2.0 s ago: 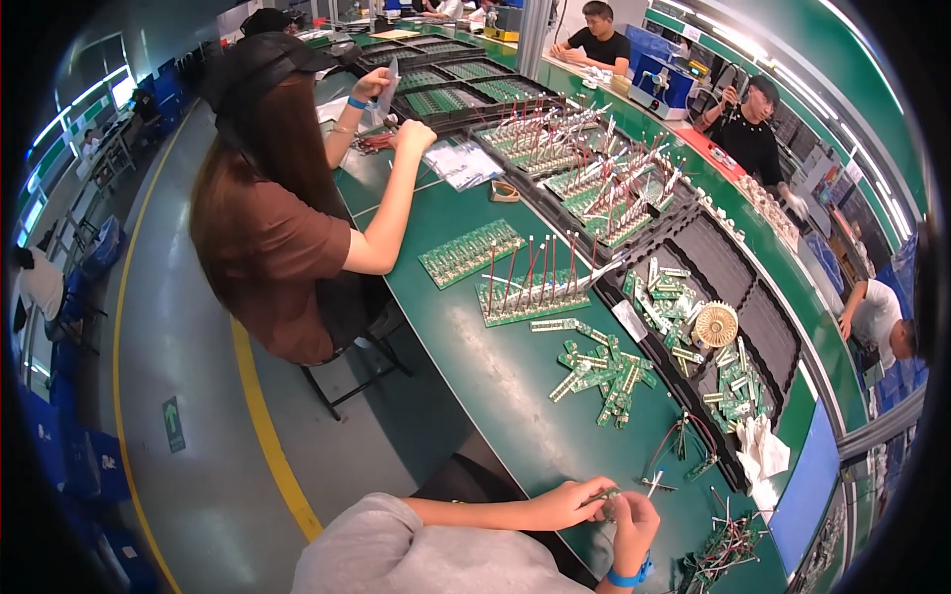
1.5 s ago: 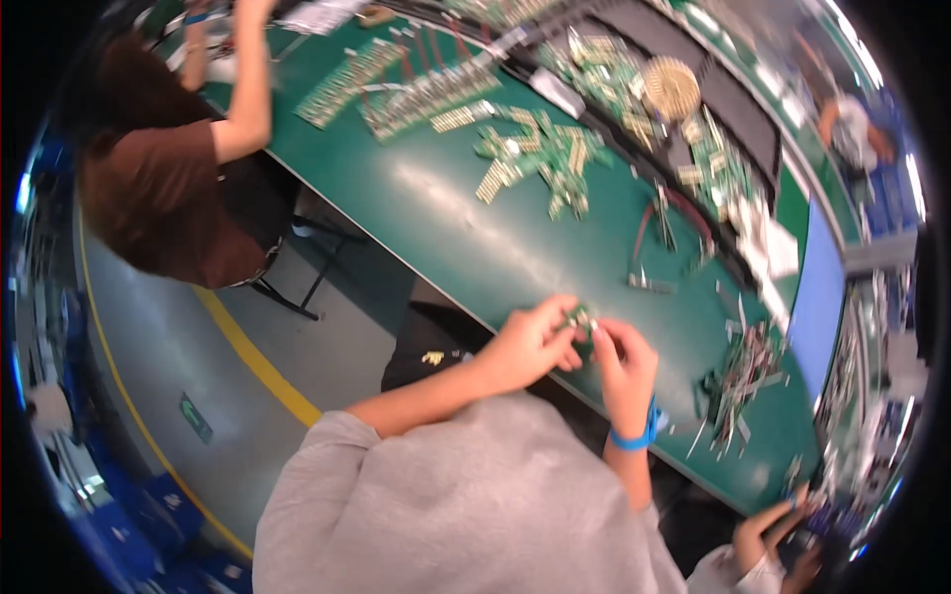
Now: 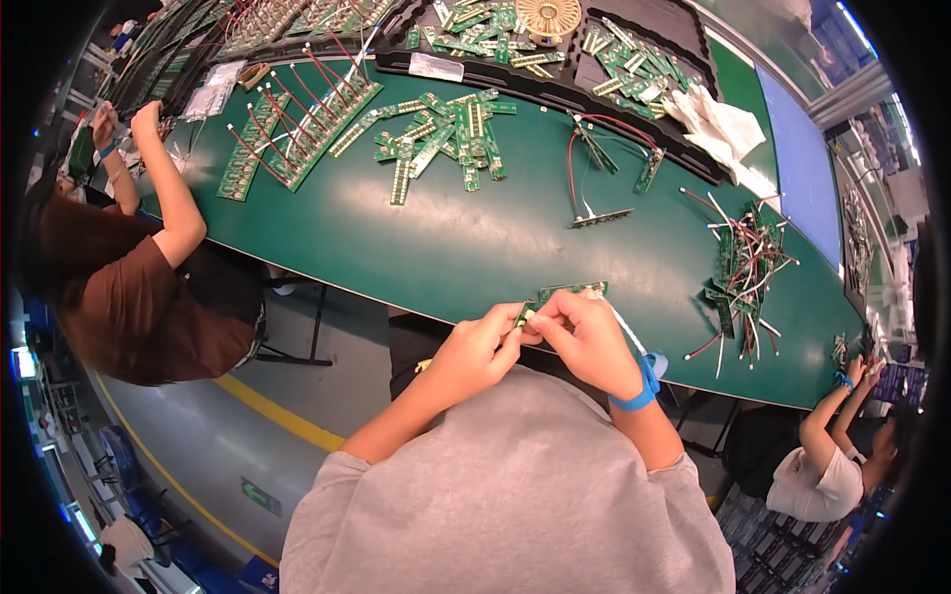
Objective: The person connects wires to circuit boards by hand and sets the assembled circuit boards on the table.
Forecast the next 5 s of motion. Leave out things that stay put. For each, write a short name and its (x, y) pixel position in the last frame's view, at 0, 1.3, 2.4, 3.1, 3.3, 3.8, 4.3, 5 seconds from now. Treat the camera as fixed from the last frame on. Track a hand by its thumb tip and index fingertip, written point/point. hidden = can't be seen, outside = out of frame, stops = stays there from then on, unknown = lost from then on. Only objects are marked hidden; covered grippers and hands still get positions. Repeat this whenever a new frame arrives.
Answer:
green circuit board pair with red wire and white ribbon cable: (547, 301) (526, 330) (517, 318) (535, 338) (537, 336) (540, 340) (547, 237) (547, 237)
left hand: (514, 331)/(520, 305) (499, 313)/(493, 310) (495, 319)/(495, 309) (491, 332)/(504, 317) (492, 326)/(504, 308) (492, 325)/(503, 312) (460, 253)/(452, 218) (358, 398)/(356, 224)
right hand: (534, 316)/(543, 321) (562, 322)/(549, 316) (565, 318)/(548, 297) (567, 296)/(556, 299) (564, 314)/(549, 312) (564, 322)/(560, 321) (573, 221)/(577, 196) (422, 296)/(346, 271)

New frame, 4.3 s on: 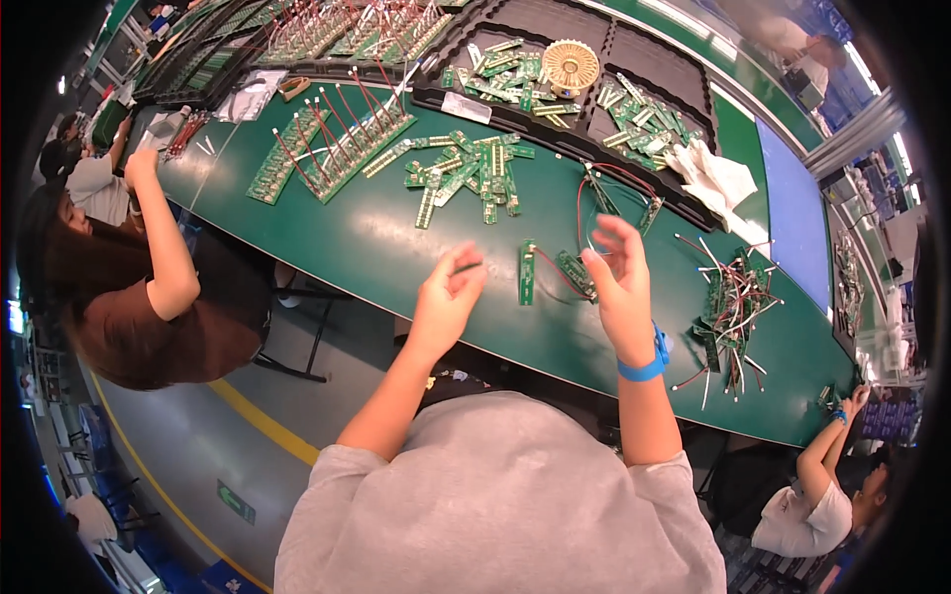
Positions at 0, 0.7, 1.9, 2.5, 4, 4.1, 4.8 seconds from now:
left hand: (482, 275)/(477, 244) (382, 387)/(396, 234) unknown
right hand: (585, 255)/(590, 234) (446, 307)/(384, 273) (464, 301)/(422, 262) (484, 324)/(462, 268) (505, 352)/(483, 360) (505, 349)/(482, 359) (559, 309)/(508, 355)

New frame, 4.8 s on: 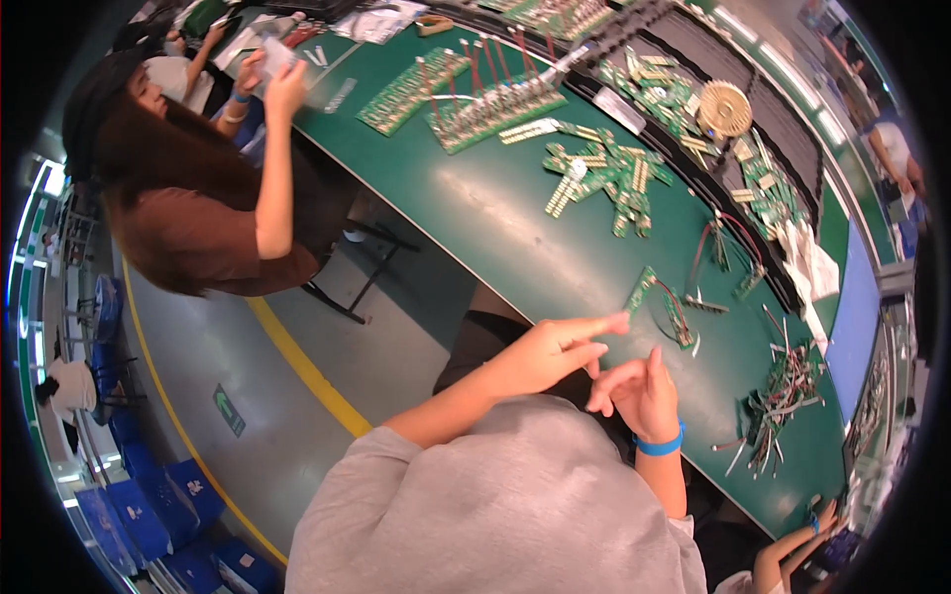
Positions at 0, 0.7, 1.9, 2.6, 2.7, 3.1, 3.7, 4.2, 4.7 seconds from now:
left hand: (601, 349)/(620, 318) (550, 305)/(588, 346) (598, 352)/(618, 329) (602, 432)/(626, 419) (601, 433)/(625, 420) (600, 438)/(631, 423) (602, 449)/(646, 416) (607, 452)/(636, 416) (604, 453)/(635, 427)
right hand: (660, 346)/(599, 374) (680, 346)/(613, 328) (623, 425)/(626, 390) (622, 438)/(620, 422) (622, 438)/(621, 424) (626, 437)/(625, 423) (625, 438)/(629, 422) (626, 442)/(623, 428) (624, 441)/(624, 429)

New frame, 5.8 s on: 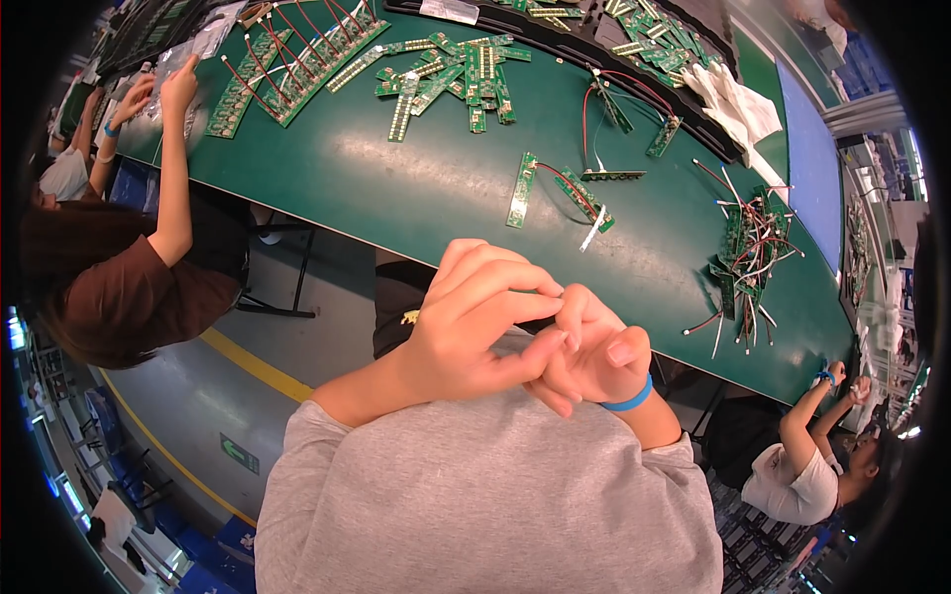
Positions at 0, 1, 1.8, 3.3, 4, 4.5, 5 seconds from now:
left hand: (550, 333)/(550, 308) (531, 327)/(530, 320) (521, 327)/(519, 325) (544, 319)/(544, 318) (532, 325)/(532, 323) (488, 326)/(475, 325) (532, 313)/(523, 310)
right hand: (613, 349)/(575, 337) (611, 350)/(554, 334) (562, 340)/(545, 333) (575, 315)/(574, 329) (585, 298)/(583, 306) (663, 325)/(658, 345) (656, 335)/(648, 357)

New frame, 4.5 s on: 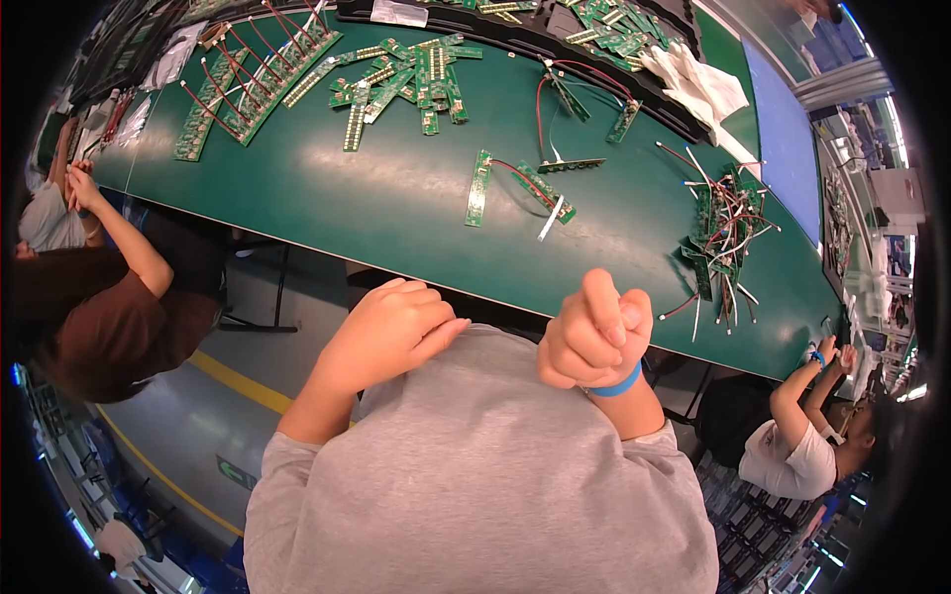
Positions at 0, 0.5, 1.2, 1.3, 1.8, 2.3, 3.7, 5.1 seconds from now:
left hand: (454, 327)/(441, 327) (492, 312)/(481, 309) (522, 329)/(512, 323) (519, 326)/(510, 323) (502, 324)/(500, 317) (491, 321)/(484, 325) (494, 323)/(484, 325) (529, 334)/(516, 326)
right hand: (625, 314)/(622, 335) (619, 325)/(612, 348) (595, 335)/(557, 336) (591, 337)/(554, 335) (579, 344)/(539, 327) (540, 353)/(522, 323) (642, 324)/(597, 312) (635, 341)/(563, 324)

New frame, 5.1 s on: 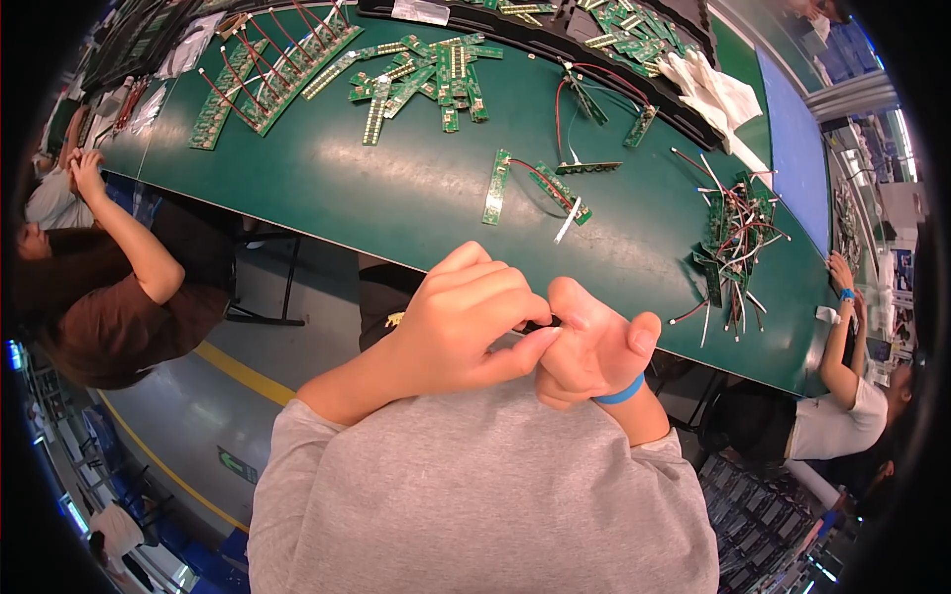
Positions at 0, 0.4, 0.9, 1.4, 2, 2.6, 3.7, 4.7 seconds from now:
left hand: (545, 333)/(533, 324) (545, 326)/(527, 323) (538, 324)/(521, 326) (526, 313)/(519, 314) (515, 312)/(511, 312) (509, 324)/(495, 332) (483, 296)/(491, 290) (463, 230)/(450, 285)
right hand: (650, 342)/(579, 323) (637, 346)/(569, 325) (630, 348)/(566, 326) (619, 353)/(553, 319) (552, 377)/(539, 311) (575, 383)/(536, 323) (549, 330)/(557, 364) (618, 280)/(614, 326)

